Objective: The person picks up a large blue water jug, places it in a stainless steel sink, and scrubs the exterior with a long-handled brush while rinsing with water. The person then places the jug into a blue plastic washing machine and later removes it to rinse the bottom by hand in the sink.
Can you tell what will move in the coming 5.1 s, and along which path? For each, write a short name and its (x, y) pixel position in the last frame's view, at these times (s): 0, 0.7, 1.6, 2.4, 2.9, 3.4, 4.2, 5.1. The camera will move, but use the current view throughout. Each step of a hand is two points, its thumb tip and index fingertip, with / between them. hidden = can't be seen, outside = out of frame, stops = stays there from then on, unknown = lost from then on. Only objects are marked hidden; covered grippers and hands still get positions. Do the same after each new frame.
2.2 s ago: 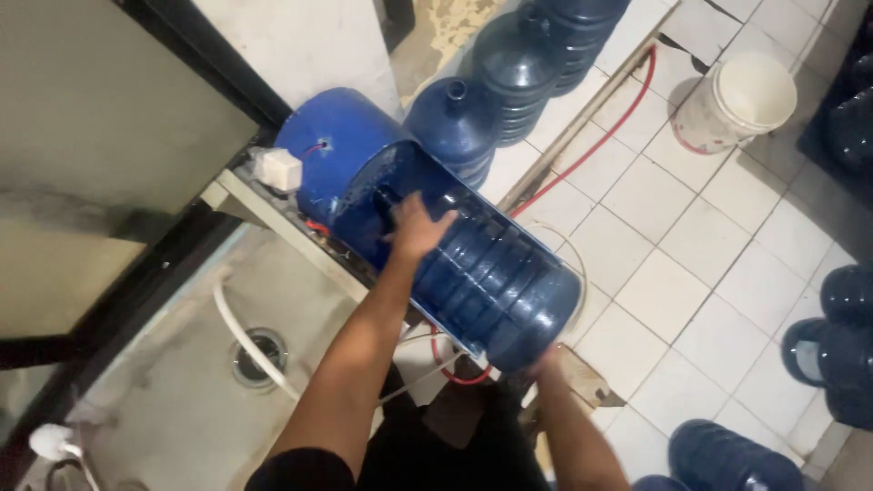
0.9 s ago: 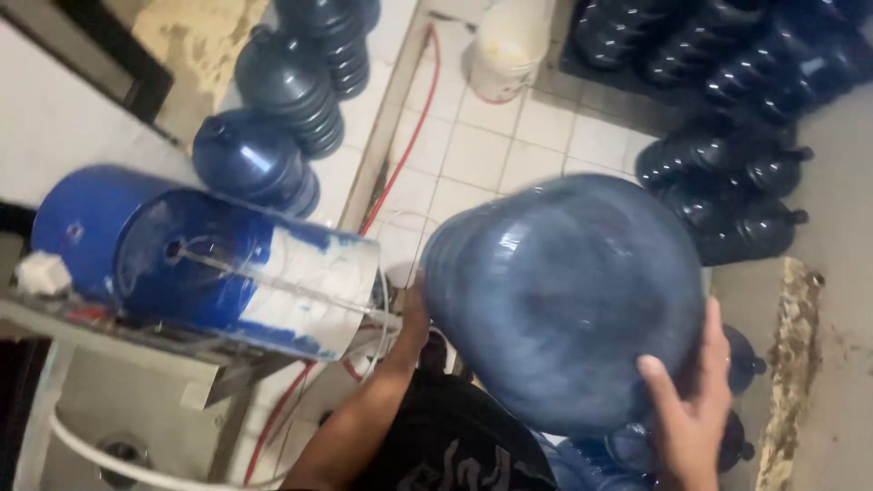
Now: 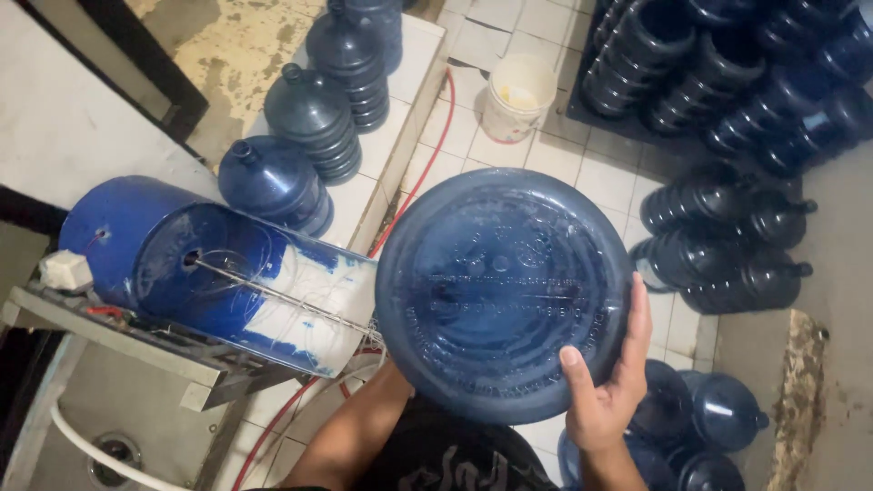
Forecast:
large blue water jug: (502, 293) (471, 345) outside outside outside outside outside outside
white hose: (112, 462) (112, 462) (112, 462) (112, 462) (112, 462) (112, 462) hidden (172, 370)
left hand: (440, 275)/(472, 286) (406, 301)/(442, 307) outside outside outside/(47, 483) outside/(12, 478) outside outside
right hand: (565, 345)/(638, 279) (524, 440)/(600, 355) outside outside outside outside outside (202, 397)/(214, 386)

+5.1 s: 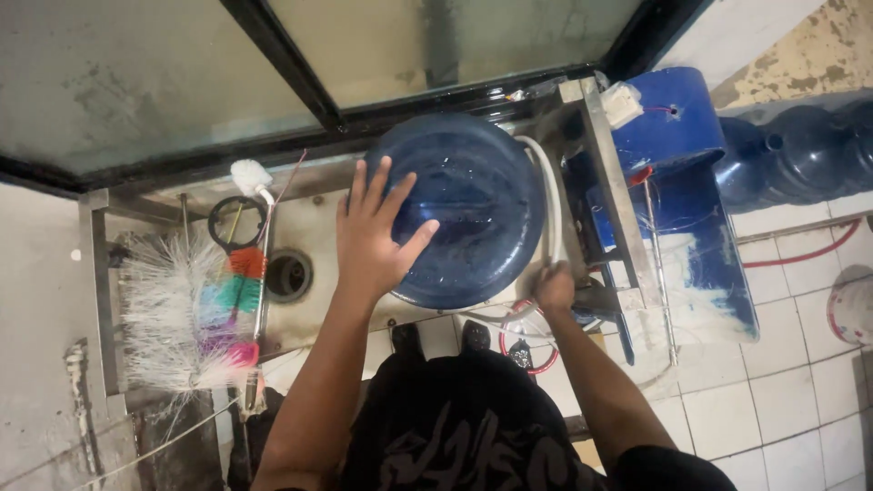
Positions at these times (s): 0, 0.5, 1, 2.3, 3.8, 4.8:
large blue water jug: (457, 211) (464, 205) (460, 204) (475, 203) (461, 225) (473, 235)
white hose: (555, 232) (511, 310) (469, 323) stops
left hand: (433, 227)/(412, 179) (449, 220)/(429, 168) (451, 219)/(436, 166) (532, 251)/(513, 199) (494, 182)/(453, 112) (509, 329)/(536, 264)
right hand: (542, 266)/(551, 268) (523, 277)/(523, 271) (531, 233)/(563, 190) (625, 185)/(625, 189) (522, 277)/(563, 231) (538, 199)/(543, 152)

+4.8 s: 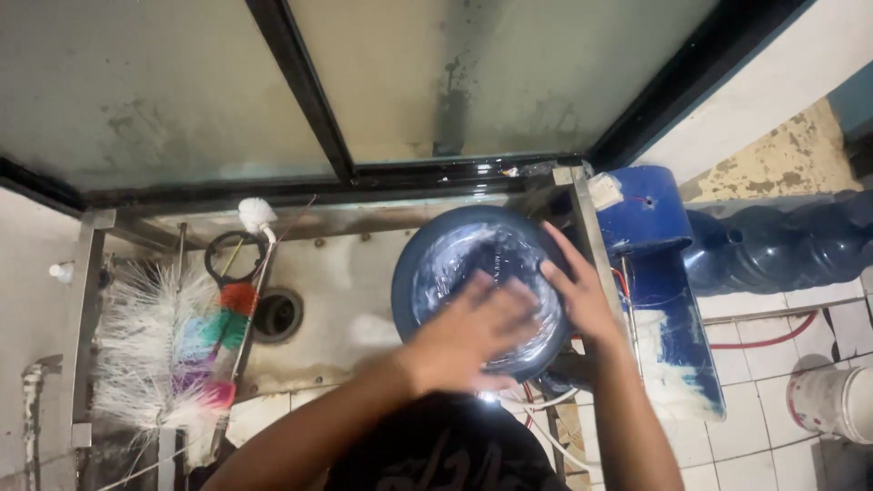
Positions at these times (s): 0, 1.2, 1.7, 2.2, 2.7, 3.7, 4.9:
large blue water jug: (480, 293) (472, 278) (482, 282) (475, 281) stops
left hand: (508, 386)/(537, 325) (484, 307)/(477, 240) (580, 309)/(567, 277) (510, 415)/(544, 352) (554, 240)/(529, 183) (487, 258)/(458, 180) (462, 261)/(421, 189)
right hand: (541, 267)/(546, 226) (532, 293)/(529, 250) (455, 389)/(438, 377) (516, 238)/(523, 188) (459, 379)/(471, 322) (497, 339)/(511, 284) (493, 350)/(512, 296)

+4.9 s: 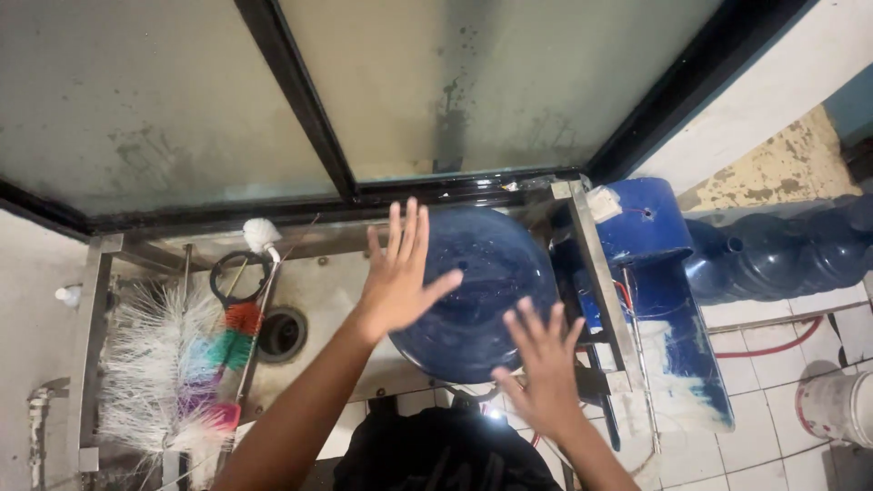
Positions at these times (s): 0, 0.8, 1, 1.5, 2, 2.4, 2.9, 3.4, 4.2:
large blue water jug: (469, 295) (485, 294) (470, 284) (467, 286) (487, 305) (469, 317) (474, 298) stops
left hand: (460, 278)/(419, 208) (494, 360)/(473, 273) (528, 420)/(532, 329) (549, 296)/(548, 246) (456, 240)/(423, 261) (395, 284)/(382, 262) (398, 294)/(390, 279) (401, 291)/(392, 278) (379, 299)/(410, 284)
right hand: (494, 366)/(511, 311) (523, 287)/(545, 227) (435, 241)/(446, 196) (393, 346)/(373, 310) (570, 266)/(582, 240) (606, 273)/(605, 271) (623, 266)/(613, 279) (606, 269)/(611, 270) (575, 300)/(541, 282)

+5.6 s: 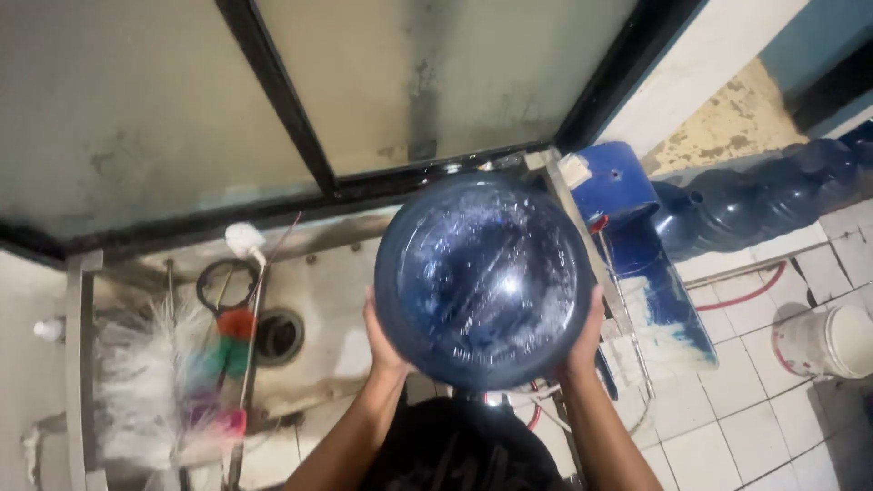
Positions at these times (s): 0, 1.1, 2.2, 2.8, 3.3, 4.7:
large blue water jug: (483, 281) outside outside outside outside outside
left hand: (367, 296)/(405, 277) outside/(588, 475) outside outside outside outside
right hand: (605, 288)/(569, 271) outside outside outside outside outside

